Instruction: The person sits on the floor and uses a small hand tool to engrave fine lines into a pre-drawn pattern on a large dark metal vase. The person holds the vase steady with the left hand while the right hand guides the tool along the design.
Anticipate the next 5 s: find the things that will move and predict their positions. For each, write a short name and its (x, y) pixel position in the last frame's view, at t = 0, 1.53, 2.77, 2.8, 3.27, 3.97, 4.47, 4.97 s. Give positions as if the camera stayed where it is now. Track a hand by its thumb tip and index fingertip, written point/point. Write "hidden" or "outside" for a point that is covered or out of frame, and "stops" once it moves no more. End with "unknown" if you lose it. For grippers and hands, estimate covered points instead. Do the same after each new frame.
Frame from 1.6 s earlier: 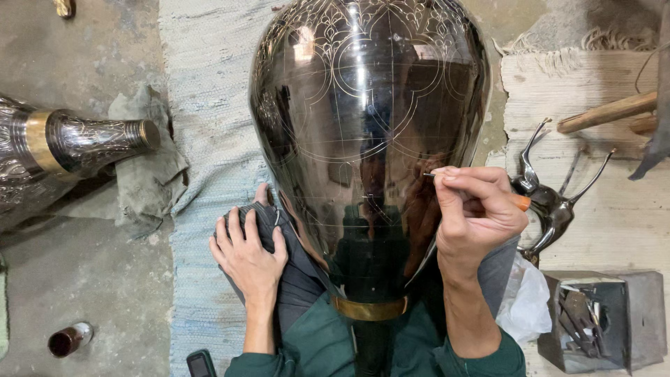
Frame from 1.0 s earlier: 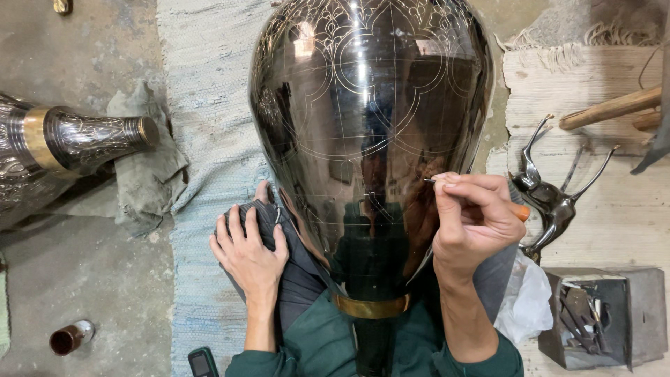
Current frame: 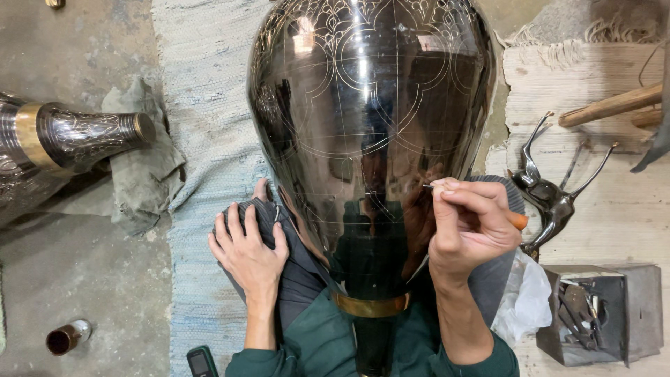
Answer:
orange-handled engraving tool: (476, 204) (468, 210) (462, 221) (462, 221) (454, 229) (444, 235) (471, 215) (532, 120)
left hand: (277, 225)/(249, 206) (277, 226)/(250, 206) (276, 225)/(249, 206) (276, 225)/(249, 206) (276, 225)/(249, 206) (275, 225)/(248, 206) (277, 226)/(250, 206) (286, 238)/(270, 210)
right hand: (440, 186)/(448, 191) (431, 192)/(439, 197) (423, 201)/(431, 208) (422, 202)/(430, 209) (415, 210)/(423, 215) (403, 217)/(409, 224) (435, 211)/(443, 216) (529, 87)/(509, 89)

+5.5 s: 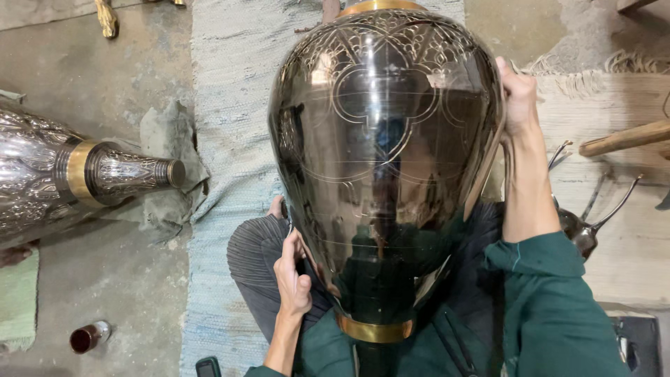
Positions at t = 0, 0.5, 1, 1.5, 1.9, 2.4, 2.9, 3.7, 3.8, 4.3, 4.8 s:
orange-handled engraving tool: (548, 137) (551, 106) (453, 175) (445, 177) (452, 180) (459, 194) (459, 204) (456, 211) stops
left hand: (304, 277)/(299, 226) (301, 265)/(312, 226) stops
right hand: (503, 53)/(487, 81) (503, 97)/(508, 74) (407, 182)/(407, 171) (402, 182)/(402, 177) (409, 186)/(404, 185) (415, 190)/(415, 194) (412, 194)/(415, 201) (408, 203)/(413, 207) (408, 204)/(413, 209) (409, 206)/(414, 211) (411, 209)/(411, 217)

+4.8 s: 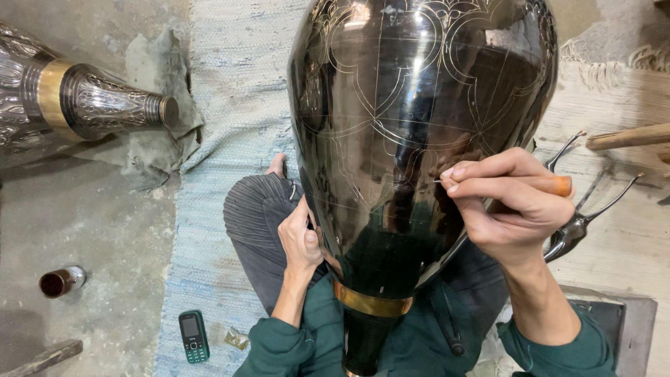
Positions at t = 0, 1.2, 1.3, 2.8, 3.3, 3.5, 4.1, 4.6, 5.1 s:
orange-handled engraving tool: (505, 183) (508, 167) (517, 175) (503, 201) (504, 201) (505, 202) (507, 209) (507, 205) (506, 198)
right hand: (450, 176)/(454, 183) (467, 180)/(463, 186) (468, 180)/(472, 181) (453, 191)/(460, 195) (455, 195)/(461, 199) (457, 198)/(462, 204) (463, 205)/(467, 211) (455, 200)/(466, 203) (455, 195)/(461, 198)

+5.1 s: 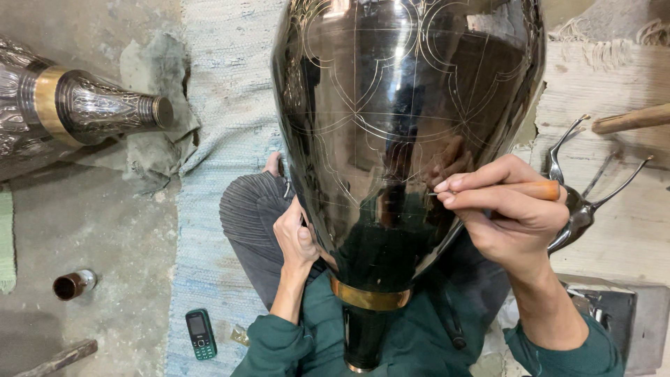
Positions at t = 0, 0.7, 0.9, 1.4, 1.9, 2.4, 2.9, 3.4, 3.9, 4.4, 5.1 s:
orange-handled engraving tool: (495, 192) (498, 199) (500, 202) (505, 205) (589, 153) (587, 137) (585, 121) (519, 172) (517, 176) stops
left hand: (301, 226)/(304, 182) (301, 226)/(305, 181) (303, 226)/(306, 182) (303, 227)/(307, 182) (306, 226)/(300, 177) (310, 232)/(301, 179) (319, 225)/(324, 200) (293, 197)/(287, 197) stops
right hand: (444, 190)/(449, 193) (452, 196)/(454, 203) (457, 199)/(458, 207) (465, 205)/(463, 212) (545, 157)/(555, 147) (557, 25)/(518, 44) (546, 106)/(563, 83) (478, 154)/(494, 149) (479, 154)/(491, 153) (469, 156)/(480, 159) (471, 155)/(484, 158)

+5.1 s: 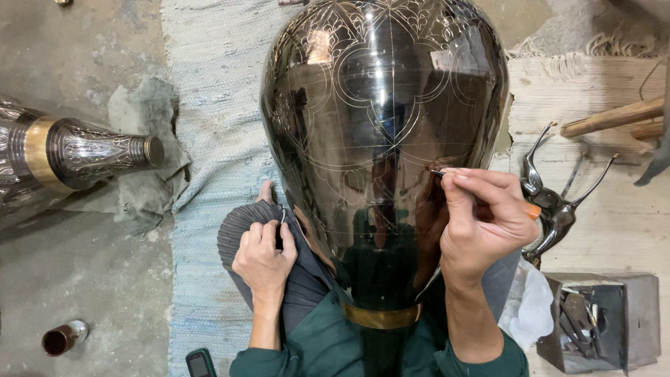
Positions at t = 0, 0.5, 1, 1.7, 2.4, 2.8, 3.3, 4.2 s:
orange-handled engraving tool: (487, 192) (485, 197) (484, 206) (480, 216) (475, 220) (476, 224) (471, 225) (470, 236)
right hand: (447, 173)/(458, 176) (443, 180)/(454, 183) (444, 189)/(453, 192) (441, 198)/(452, 201) (432, 201)/(443, 207) (434, 204)/(443, 211) (433, 204)/(442, 208) (428, 213)/(437, 221)

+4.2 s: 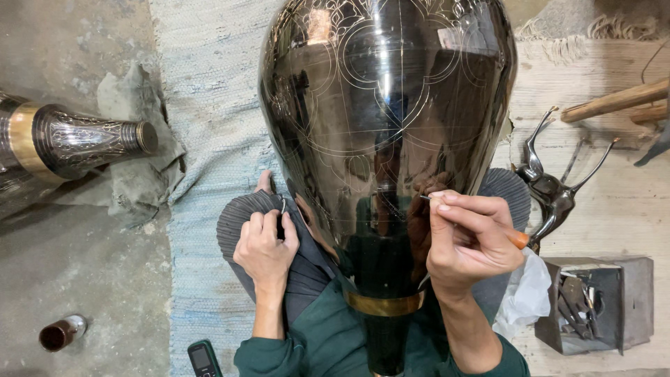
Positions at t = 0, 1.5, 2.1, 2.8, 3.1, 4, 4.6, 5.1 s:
orange-handled engraving tool: (476, 219) (458, 234) (506, 175) (564, 105) (498, 136) (465, 131) (468, 142) (473, 154)
left hand: (283, 213)/(277, 213) (283, 214)/(276, 212) (307, 232)/(285, 187) (318, 226)/(301, 202) (317, 225)/(296, 194) (304, 224)/(294, 199) stops
right hand: (434, 197)/(443, 205) (415, 217)/(423, 223) (502, 63)/(479, 81) (532, 102)/(541, 72) (447, 138)/(456, 121) (412, 137)/(414, 134) (416, 145)/(414, 141) (420, 153)/(420, 153)

